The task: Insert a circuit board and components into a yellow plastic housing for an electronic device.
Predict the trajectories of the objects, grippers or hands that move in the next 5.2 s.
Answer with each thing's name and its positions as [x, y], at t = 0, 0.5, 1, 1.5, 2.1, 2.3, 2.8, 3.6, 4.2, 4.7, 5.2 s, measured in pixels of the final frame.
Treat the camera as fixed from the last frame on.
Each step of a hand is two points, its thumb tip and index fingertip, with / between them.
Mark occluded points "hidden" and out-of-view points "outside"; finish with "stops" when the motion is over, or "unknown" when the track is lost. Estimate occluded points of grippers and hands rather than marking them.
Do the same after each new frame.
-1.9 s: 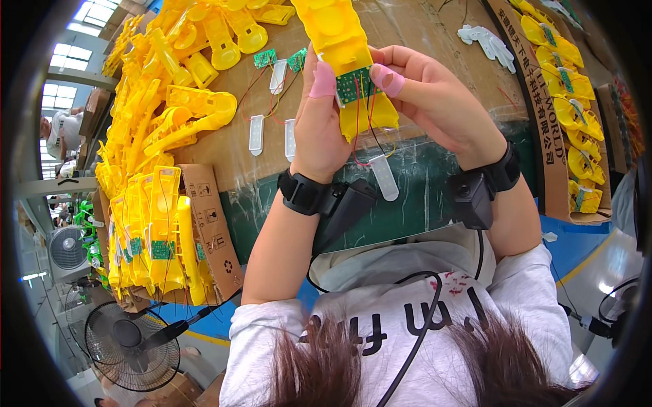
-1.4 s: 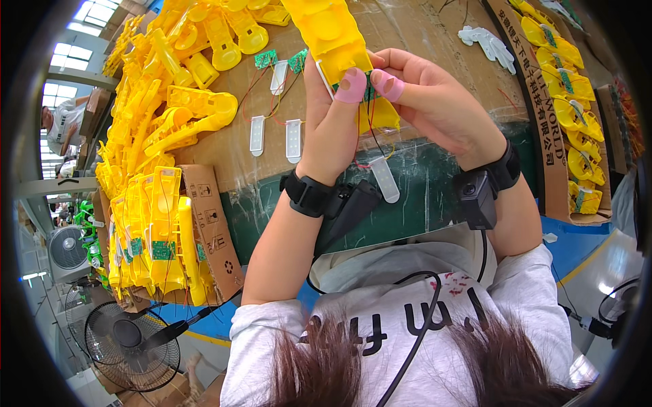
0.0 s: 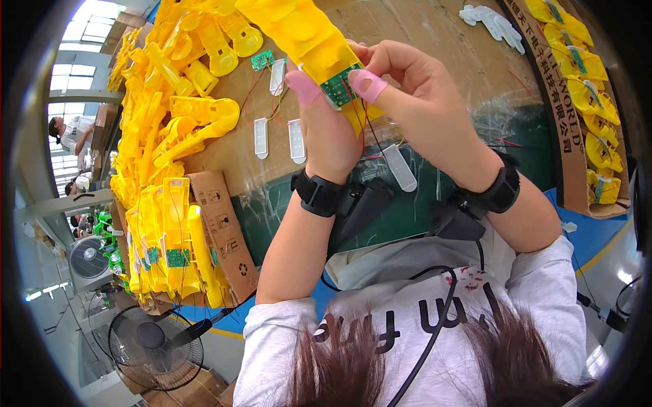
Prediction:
yellow plastic housing: [313, 49] [304, 47] [326, 50] [329, 45] [339, 40] [343, 35] [349, 32] [349, 37] [347, 36] [333, 42] [335, 45]
green circuit board with wires: [341, 86] [347, 76] [361, 84] [350, 83] [356, 69] [361, 65] [367, 59] [368, 64] [371, 63] [362, 74] [360, 80]
white wired light module: [399, 168] [397, 166] [396, 167] [391, 171] [399, 157] [403, 154] [408, 147] [405, 154] [406, 155] [397, 170] [396, 169]
left hand: [273, 78]/[345, 47] [319, 64]/[315, 37] [335, 68]/[332, 40] [309, 64]/[354, 40] [316, 54]/[334, 27] [323, 52]/[337, 26] [333, 47]/[346, 21] [340, 50]/[347, 24] [358, 52]/[343, 27] [349, 59]/[330, 32] [340, 63]/[341, 39]
right hand: [355, 81]/[363, 88] [363, 69]/[364, 69] [367, 70]/[358, 64] [371, 65]/[352, 54] [370, 58]/[352, 49] [376, 56]/[356, 47] [384, 49]/[364, 42] [381, 51]/[361, 47] [381, 52]/[363, 49] [372, 64]/[351, 55] [371, 64]/[356, 59]

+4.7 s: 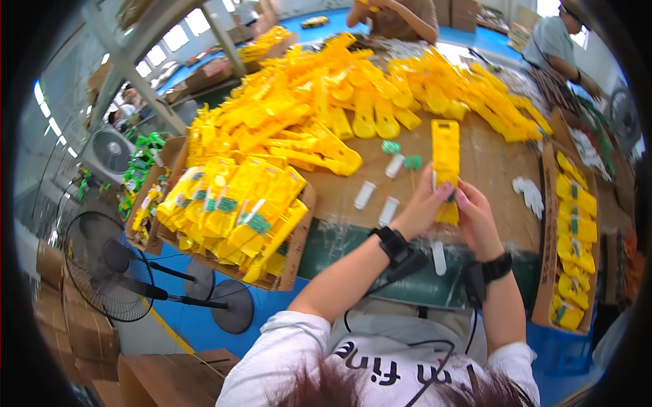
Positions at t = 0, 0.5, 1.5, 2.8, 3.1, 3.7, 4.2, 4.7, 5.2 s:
yellow plastic housing: [445, 168] [446, 170] [446, 171] [442, 167] [438, 165] [447, 170] [467, 162] [476, 168] [480, 171]
green circuit board with wires: [449, 194] [447, 197] [445, 194] [450, 198] [448, 191] [453, 199] [461, 180] [459, 183] [460, 186]
white wired light module: [439, 257] [440, 255] [444, 252] [448, 253] [447, 250] [445, 252] [449, 243] stops
left hand: [450, 183]/[445, 161] [446, 183]/[450, 169] [428, 171]/[451, 169] [450, 181]/[445, 163] [444, 178]/[442, 162] [453, 186]/[451, 166] [456, 186]/[458, 163] [458, 190]/[461, 169] [458, 192]/[460, 169]
right hand: [459, 192]/[447, 180] [458, 191]/[449, 184] [461, 193]/[451, 183] [454, 194]/[454, 200] [465, 187]/[459, 183] [461, 191]/[451, 186] [475, 182]/[467, 171] [467, 187]/[468, 171] [468, 187]/[475, 169]

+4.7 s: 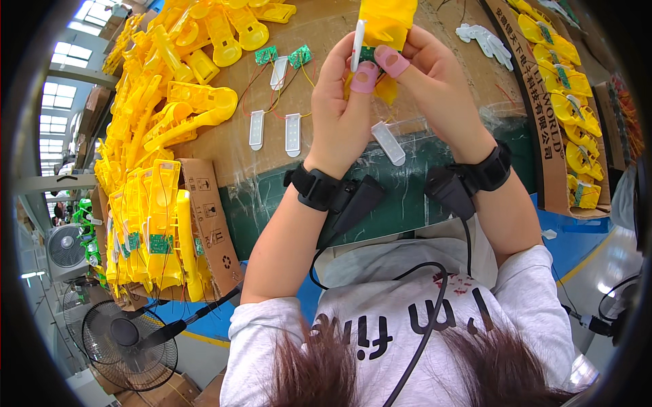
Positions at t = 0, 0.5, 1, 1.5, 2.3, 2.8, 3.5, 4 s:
yellow plastic housing: [385, 22] [394, 24] [383, 17] [387, 20] [389, 18] [403, 21] [374, 20] [389, 22]
green circuit board with wires: [368, 55] [371, 58] [366, 61] [364, 67] [365, 56] [371, 62] [365, 49] [376, 45]
white wired light module: [388, 143] [391, 144] [383, 132] [381, 132] [382, 133] [382, 136] [379, 143] [373, 146]
left hand: [370, 66]/[364, 35] [372, 68]/[362, 35] [368, 73]/[348, 28] [363, 74]/[346, 36] [368, 67]/[359, 33] [372, 67]/[370, 36] [356, 60]/[341, 36] [364, 66]/[346, 40]
right hand: [381, 54]/[374, 32] [382, 55]/[385, 26] [387, 68]/[380, 25] [384, 74]/[379, 33] [382, 58]/[379, 30] [382, 59]/[390, 29] [393, 45]/[373, 19] [404, 58]/[371, 28]

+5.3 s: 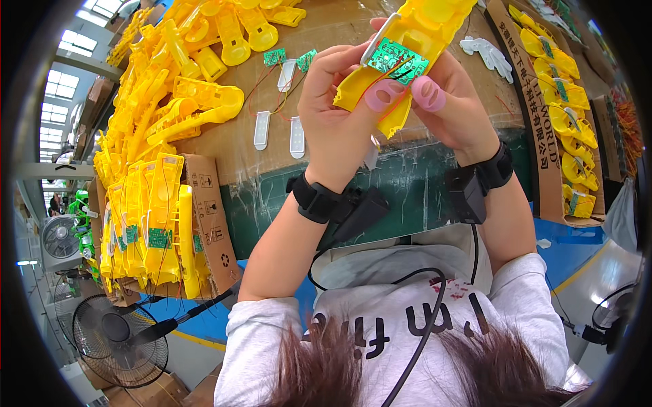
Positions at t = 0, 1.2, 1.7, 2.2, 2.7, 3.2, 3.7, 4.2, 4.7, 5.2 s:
yellow plastic housing: [416, 39] [424, 30] [348, 78] [270, 75] [263, 78] [300, 70] [379, 84] [389, 79] stops
green circuit board with wires: [398, 62] [412, 48] [360, 103] [289, 76] [289, 74] [331, 91] [381, 125] stops
white wired light module: [372, 154] hidden [392, 175] [352, 136] [351, 133] [431, 29] [398, 39] [384, 26] stops
left hand: [393, 90]/[359, 49] [402, 92]/[372, 51] [311, 42]/[363, 44] [237, 80]/[259, 48] [240, 85]/[248, 53] [287, 70]/[292, 46] [374, 86]/[385, 58] [385, 89]/[360, 40] [387, 91]/[364, 38] [394, 92]/[361, 45]
right hand: [432, 84]/[382, 25] [448, 67]/[393, 22] [386, 79]/[351, 85] [365, 132]/[338, 84] [359, 132]/[349, 70] [457, 35]/[413, 9] [425, 37]/[395, 34] [424, 34]/[406, 28] [429, 32]/[407, 27] [418, 36]/[410, 28]

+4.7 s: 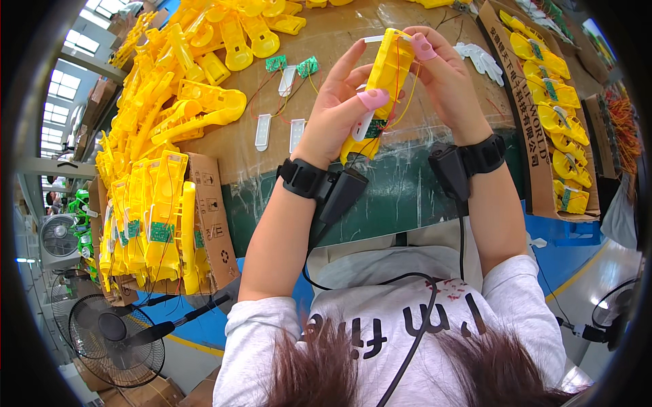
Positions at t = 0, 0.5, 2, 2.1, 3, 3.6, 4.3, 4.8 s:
yellow plastic housing: [201, 121] [201, 121] [201, 121] [201, 121] [201, 121] [197, 121] [310, 69] [335, 74]
left hand: [382, 93]/[362, 45] [388, 95]/[358, 52] [356, 71]/[378, 67] [364, 75]/[385, 71] [404, 79]/[413, 100] [368, 74]/[388, 80] [330, 62]/[342, 53] [333, 69]/[343, 58]
right hand: [420, 39]/[401, 35] [410, 42]/[404, 36] [404, 64]/[399, 57] [402, 70]/[397, 62] [559, 13]/[551, 16] [236, 124]/[233, 120] [379, 112]/[355, 94] [473, 68]/[479, 60]

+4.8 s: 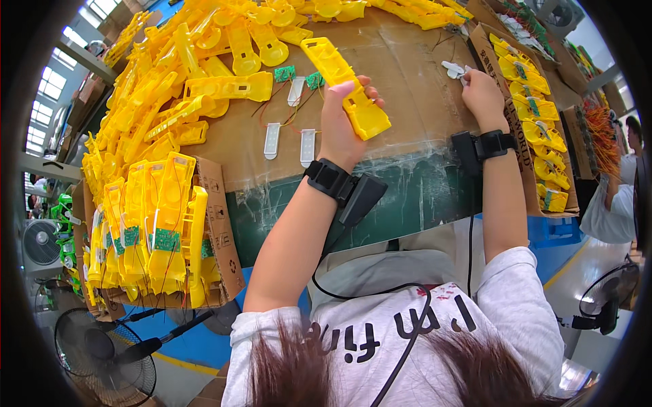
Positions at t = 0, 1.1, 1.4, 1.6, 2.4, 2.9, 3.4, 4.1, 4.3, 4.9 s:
yellow plastic housing: [346, 89] [339, 83] [348, 84] [350, 84] [388, 94] [305, 79] [333, 80] [334, 75] [328, 78] [349, 75]
white oval plastic cover: [464, 78] [367, 98] [366, 98] [367, 98] [387, 104] [332, 104] [343, 104] [341, 96] [340, 94] [339, 89]
green circuit board with wires: [315, 80] [315, 80] [315, 80] [315, 80] [315, 80] [359, 56] [391, 73] [400, 63] [392, 71] [366, 95]
white wired light module: [308, 147] [308, 147] [308, 147] [308, 147] [308, 147] [305, 142] [374, 154] [381, 144] [384, 138] [385, 166]
left hand: [346, 84]/[353, 74] [328, 80]/[326, 53] [340, 79]/[331, 51] [345, 80]/[337, 52] [407, 114]/[409, 80] [355, 88]/[315, 60] [371, 96]/[348, 66] [376, 90]/[352, 65] [316, 68]/[329, 64] [326, 82]/[351, 54]
right hand: [462, 86]/[467, 78] [380, 103]/[370, 87] [376, 104]/[368, 83] [377, 105]/[370, 85] [350, 70]/[348, 67] [372, 59]/[365, 48] [403, 71]/[391, 63] [407, 64]/[402, 59] [414, 67]/[402, 63] [378, 92]/[373, 87]

